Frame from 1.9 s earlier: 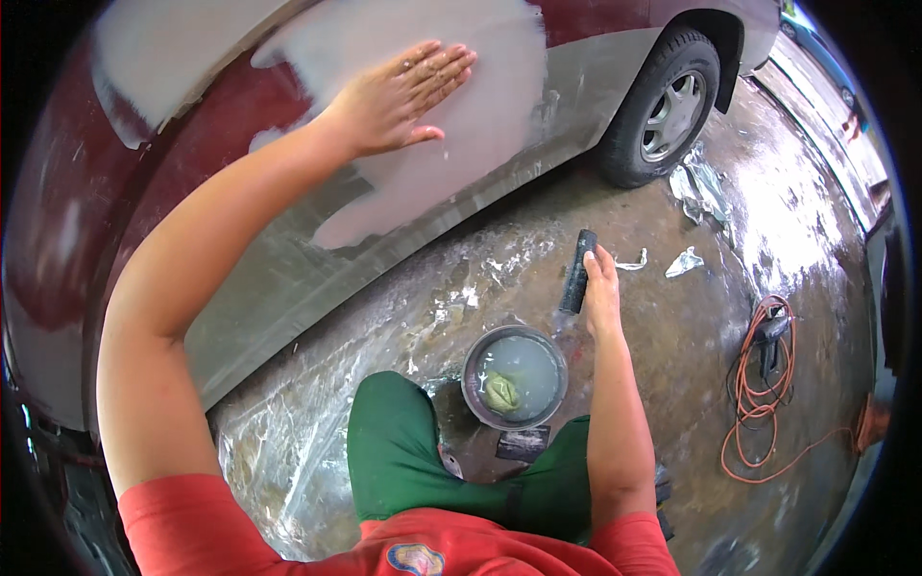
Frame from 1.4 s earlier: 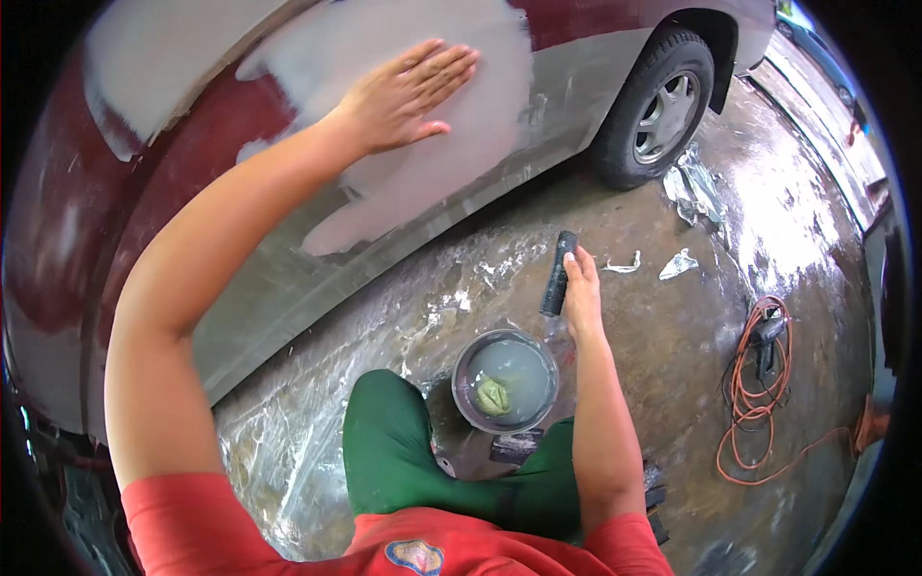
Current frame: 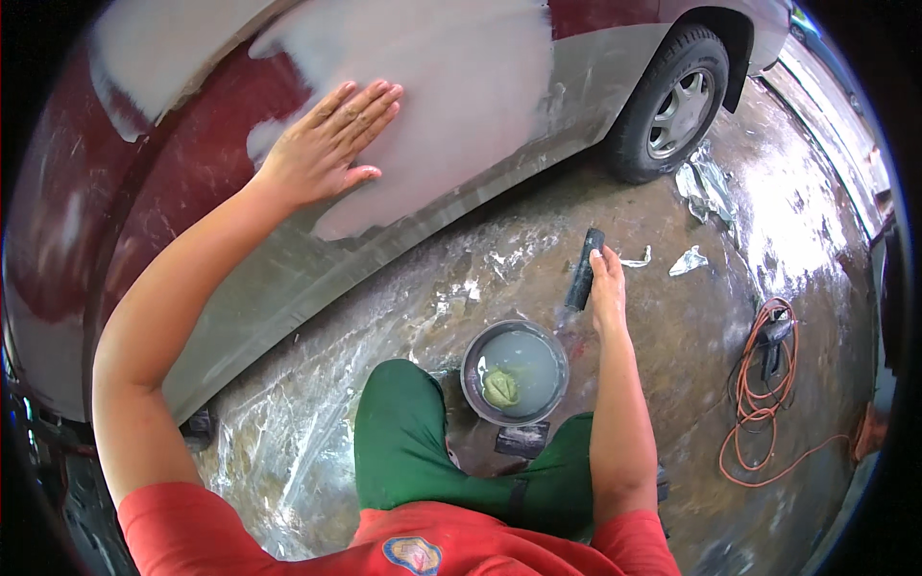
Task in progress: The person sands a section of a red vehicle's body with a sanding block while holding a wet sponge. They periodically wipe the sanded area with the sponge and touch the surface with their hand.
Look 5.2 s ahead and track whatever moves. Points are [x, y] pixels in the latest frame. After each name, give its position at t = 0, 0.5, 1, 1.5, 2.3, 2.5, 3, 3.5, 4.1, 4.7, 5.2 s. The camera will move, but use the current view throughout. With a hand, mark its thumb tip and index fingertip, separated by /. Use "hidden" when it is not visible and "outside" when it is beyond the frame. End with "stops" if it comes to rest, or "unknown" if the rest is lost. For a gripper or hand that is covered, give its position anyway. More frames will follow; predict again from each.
black sanding block: [583, 269] [582, 266] [601, 279] [582, 274] [559, 275] [528, 263] [487, 119] [440, 126] [500, 103] [466, 117] [427, 134]
light green sponge cloth: [500, 387] [500, 387] [503, 389] [512, 398] [494, 249] [409, 20] outside outside outside [328, 1] hidden
right hand: [594, 248]/[600, 241] [597, 246]/[599, 241] [611, 258]/[608, 255] [590, 250]/[576, 253] [568, 247]/[562, 249] [551, 229]/[546, 228] [509, 97]/[541, 98] [441, 115]/[488, 97] [478, 68]/[549, 68] [455, 104]/[515, 84] [416, 115]/[490, 92]

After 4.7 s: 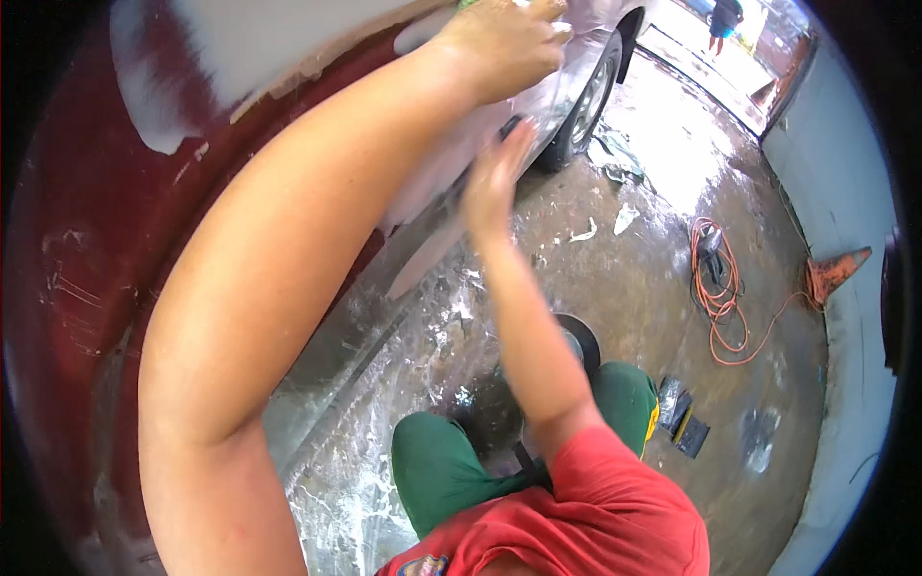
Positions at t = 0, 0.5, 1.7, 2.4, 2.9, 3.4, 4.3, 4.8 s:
black sanding block: [500, 141] [472, 162] [523, 170] [521, 149] [519, 134] [475, 152] [485, 119] [549, 106]
light green sponge cloth: [483, 6] hidden [579, 3] [516, 2] outside [469, 2] outside outside
left hand: [557, 56]/[553, 44] [551, 47]/[546, 32] [584, 55]/[588, 46] [550, 67]/[555, 58] [554, 61]/[551, 50] [538, 63]/[535, 50] [542, 60]/[539, 50] [557, 59]/[554, 49]
right hand: [492, 130]/[542, 107] [470, 144]/[527, 116] [533, 135]/[549, 107] [537, 103]/[509, 111] [529, 103]/[556, 101] [461, 139]/[524, 115] [472, 117]/[538, 88] [533, 87]/[575, 79]

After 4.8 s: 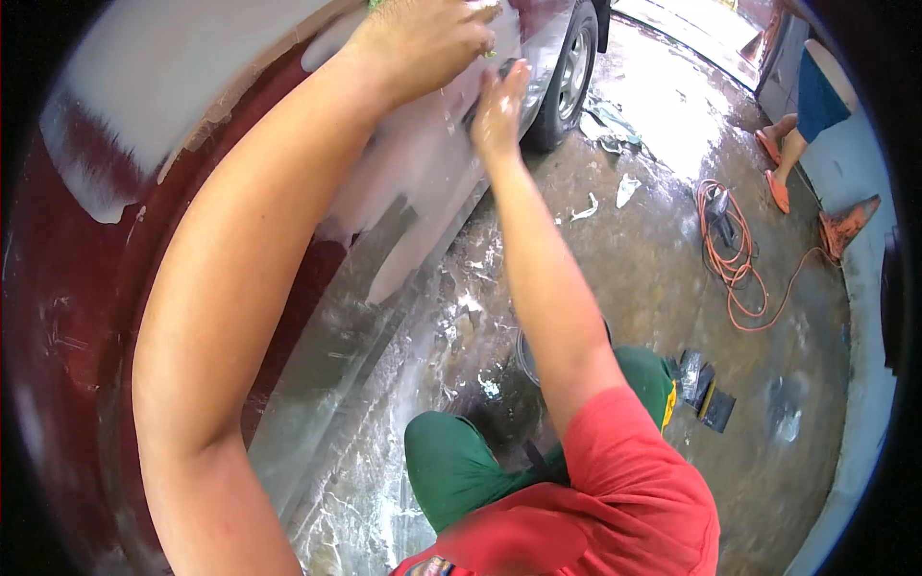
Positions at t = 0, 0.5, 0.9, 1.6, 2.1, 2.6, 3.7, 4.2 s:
black sanding block: [487, 95] [470, 111] [422, 171] [446, 129] [420, 187] [414, 199] [466, 122] [428, 170]
light green sponge cloth: [396, 6] [462, 52] [411, 36] [414, 26] [440, 27] [441, 26] [432, 39] [420, 37]
left hand: [469, 47]/[466, 38] [453, 54]/[460, 46] [412, 55]/[441, 36] [401, 48]/[427, 25] [406, 50]/[428, 34] [413, 49]/[434, 32] [425, 41]/[442, 30] [412, 42]/[431, 32]
right hand: [465, 80]/[510, 62] [474, 75]/[508, 70] [387, 169]/[452, 125] [423, 125]/[477, 99] [392, 175]/[452, 142] [383, 193]/[445, 151] [431, 125]/[484, 103] [398, 166]/[462, 133]

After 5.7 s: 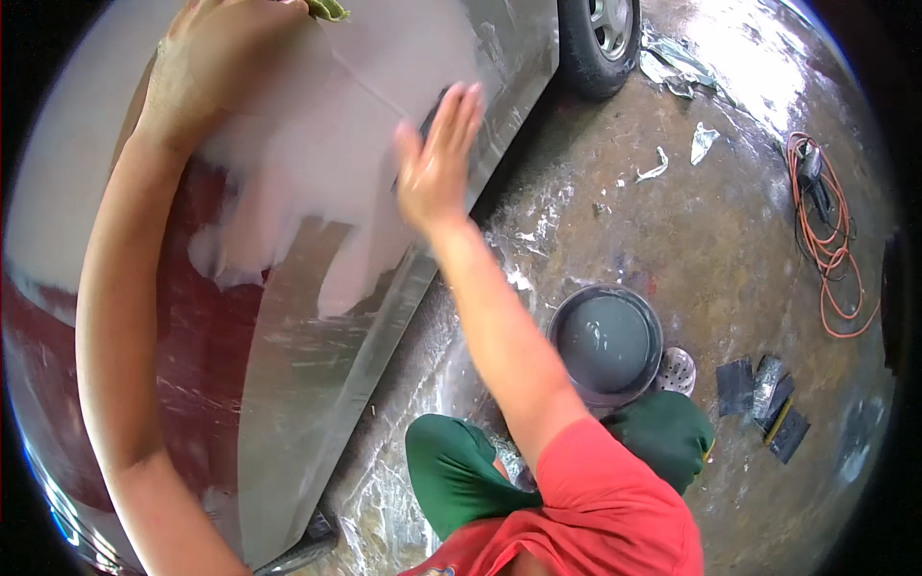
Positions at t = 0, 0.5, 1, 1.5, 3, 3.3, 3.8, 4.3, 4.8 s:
black sanding block: [428, 130] [445, 95] [401, 155] [383, 200] [455, 115] [414, 169] [432, 146] [541, 208] [617, 247]
light green sponge cloth: [317, 10] [301, 18] [295, 29] [294, 28] [292, 31] [288, 33] [280, 30] [404, 44] [561, 333]
left hand: [286, 33]/[296, 14] [288, 33]/[294, 18] [284, 35]/[294, 17] [284, 35]/[293, 15] [291, 28]/[297, 10] [281, 44]/[288, 16] [279, 47]/[286, 11] [439, 75]/[443, 66] [563, 344]/[571, 330]
right hand: [394, 128]/[460, 86] [399, 103]/[470, 66] [368, 153]/[442, 103] [352, 195]/[422, 135] [417, 113]/[488, 74] [375, 184]/[442, 124] [408, 147]/[463, 102] [554, 179]/[569, 174] [627, 221]/[646, 216]

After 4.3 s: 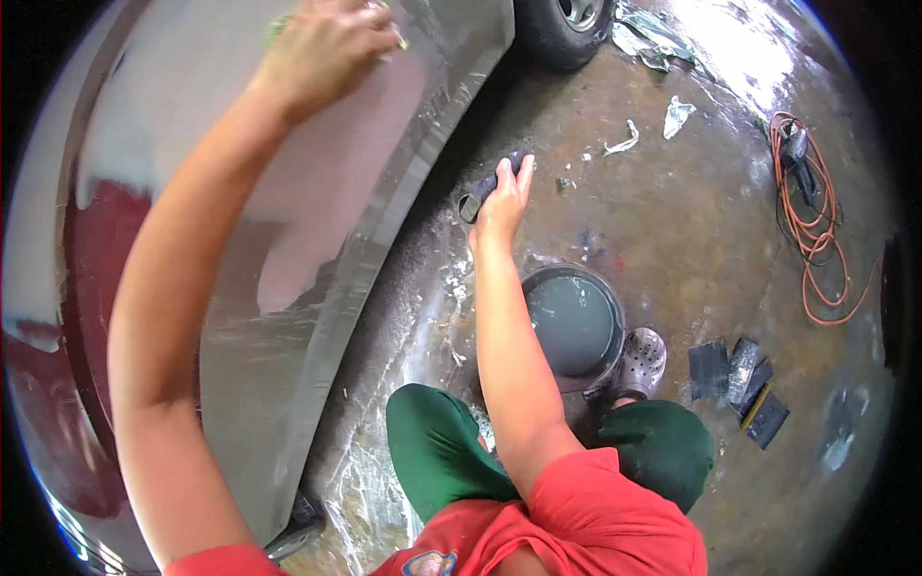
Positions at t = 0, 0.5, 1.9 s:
black sanding block: [493, 186] [578, 224] [586, 205]
light green sponge cloth: [331, 29] [518, 316] [532, 330]
left hand: [367, 56]/[372, 47] [522, 326]/[530, 312] [367, 109]/[359, 33]
right hand: [504, 156]/[524, 149] [589, 197]/[611, 191] [570, 200]/[594, 185]

